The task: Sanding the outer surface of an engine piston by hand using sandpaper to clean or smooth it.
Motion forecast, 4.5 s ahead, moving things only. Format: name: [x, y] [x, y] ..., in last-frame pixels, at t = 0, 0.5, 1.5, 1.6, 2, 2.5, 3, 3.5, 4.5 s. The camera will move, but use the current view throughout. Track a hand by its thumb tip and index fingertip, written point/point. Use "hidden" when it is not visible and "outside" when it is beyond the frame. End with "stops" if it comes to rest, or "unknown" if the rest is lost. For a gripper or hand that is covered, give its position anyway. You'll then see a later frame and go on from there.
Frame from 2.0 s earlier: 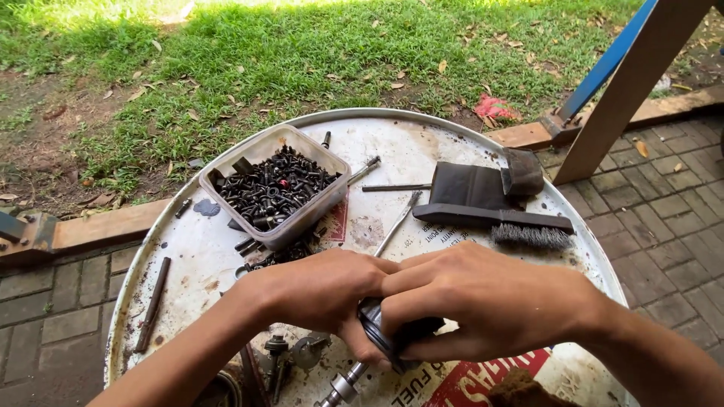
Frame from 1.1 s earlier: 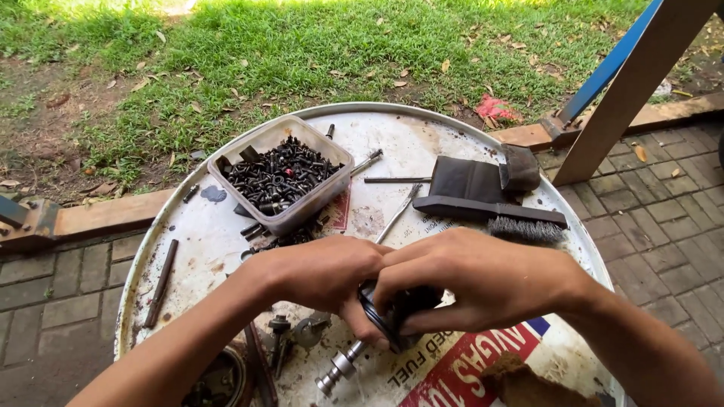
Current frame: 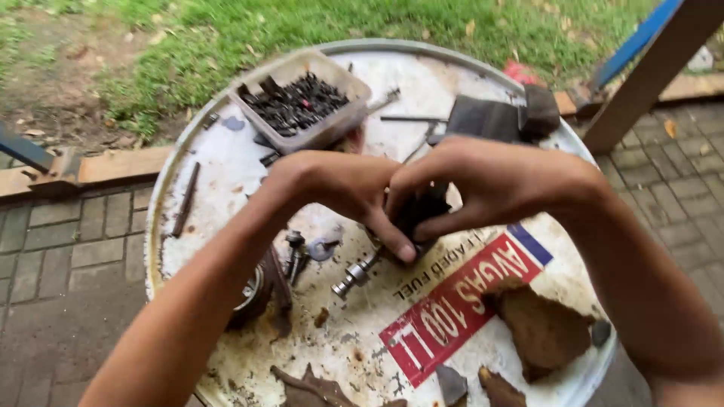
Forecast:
small folded piece of dark sandpaper: [425, 208] [436, 214] [430, 223] [425, 218] [421, 228] [428, 217] [431, 223] [434, 217] [407, 256]
left hand: [406, 260]/[429, 236] [394, 277]/[419, 240] [394, 275]/[406, 244] [393, 274]/[406, 248] [393, 276]/[402, 246] [394, 275]/[412, 240] [394, 276]/[403, 247] [398, 272]/[414, 243] [402, 274]/[408, 244]
right hand: [417, 238]/[386, 225] [418, 242]/[392, 230] [416, 240]/[383, 231] [406, 249]/[381, 222] [402, 252]/[380, 236] [414, 243]/[390, 227] [411, 250]/[414, 228] [424, 245]/[415, 228] [412, 242]/[406, 243]

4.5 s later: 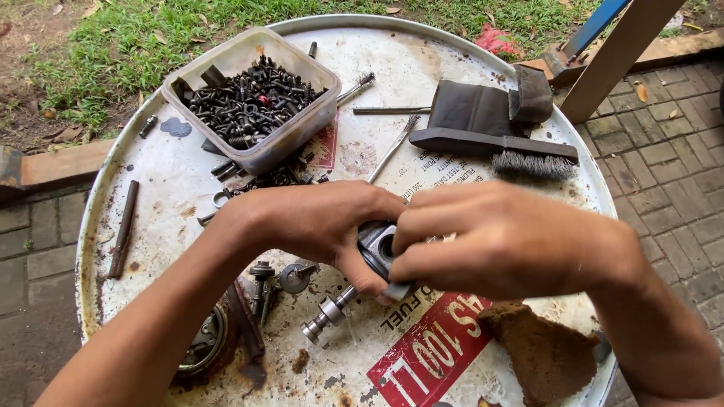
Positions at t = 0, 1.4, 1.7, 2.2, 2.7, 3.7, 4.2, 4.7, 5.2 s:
metal engine piston: [384, 249] [394, 257] [395, 259] [389, 256] [392, 256] [398, 259] [397, 259] stops
small folded piece of dark sandpaper: [399, 288] [426, 257] [426, 252] [406, 264] [417, 257] [428, 253] [429, 258] [418, 274] [409, 273]
left hand: [394, 304]/[399, 266] [385, 309]/[411, 264] [389, 311]/[412, 266] [378, 309]/[410, 264] [387, 307]/[406, 268] [392, 310]/[406, 261] [394, 311]/[413, 264] [389, 304]/[405, 263] [378, 296]/[405, 262]
right hand: [405, 272]/[398, 273] [409, 280]/[416, 260] [423, 270]/[430, 250] [414, 284]/[425, 251] [420, 274]/[426, 252] [428, 268]/[419, 253] [440, 255]/[425, 247] [433, 273]/[425, 257] [420, 275]/[416, 260]

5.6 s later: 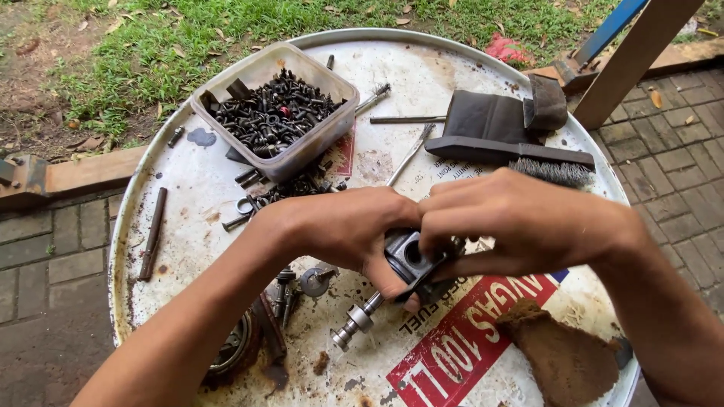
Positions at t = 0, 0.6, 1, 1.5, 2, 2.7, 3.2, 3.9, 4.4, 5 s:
small folded piece of dark sandpaper: [428, 271] [432, 268] [418, 282] [455, 235] [443, 245] [441, 256] [425, 271] [431, 271] [441, 263] [423, 286]
right hand: [435, 272]/[436, 258] [437, 276]/[435, 258] [430, 288]/[428, 265] [455, 250]/[445, 244] [449, 259]/[453, 250] [455, 263]/[460, 258] [437, 283]/[440, 264] [439, 275]/[438, 263] [463, 263]/[440, 261] [439, 286]/[439, 273]

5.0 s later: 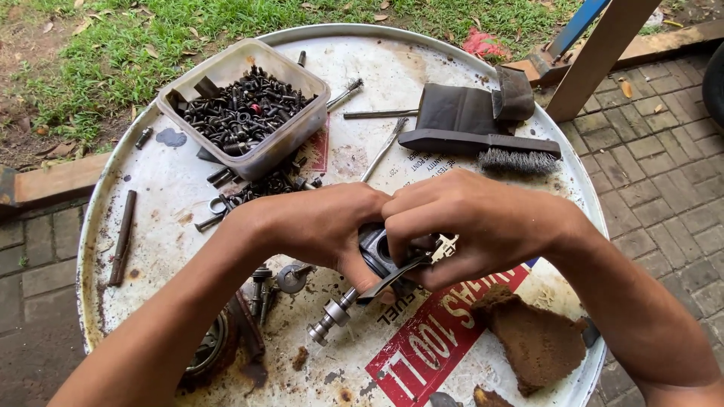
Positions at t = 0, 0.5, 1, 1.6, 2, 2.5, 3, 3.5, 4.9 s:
metal engine piston: [387, 254] [393, 254] [396, 258] [384, 258] [373, 254] [363, 242] [365, 245] [370, 247] [378, 246]
small folded piece of dark sandpaper: [396, 276] [412, 259] [421, 232] [414, 191] [403, 208] [402, 189] [385, 235] [386, 271] [399, 266]
steel camshaft: [344, 304] [344, 304] [344, 304] [339, 305] [328, 301] [319, 290] [322, 293] [333, 300] [348, 305]
left hand: [387, 304]/[404, 257] [392, 306]/[391, 255] [392, 305]/[408, 253] [371, 299]/[404, 248] [353, 293]/[398, 246] [336, 271]/[400, 215] [341, 280]/[403, 237] [358, 287]/[401, 252] [372, 285]/[394, 257]
right hand: [412, 275]/[411, 261] [427, 264]/[412, 253] [438, 244]/[446, 241] [426, 207]/[393, 181] [411, 217]/[394, 217] [406, 201]/[388, 185] [394, 229]/[373, 209] [402, 245]/[395, 249] [411, 252]/[411, 259]

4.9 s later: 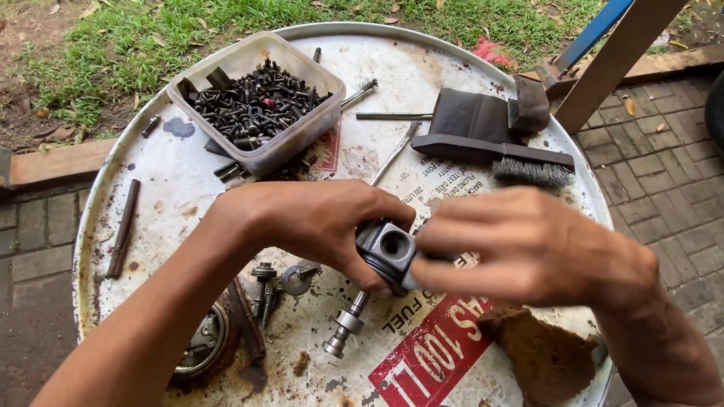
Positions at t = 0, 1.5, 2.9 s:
small folded piece of dark sandpaper: [412, 275] [422, 253] [423, 258]
left hand: [382, 292]/[404, 264] [393, 302]/[406, 256] [392, 305]/[398, 256]
right hand: [424, 261]/[424, 268] [430, 246]/[422, 253] [429, 248]/[425, 258]

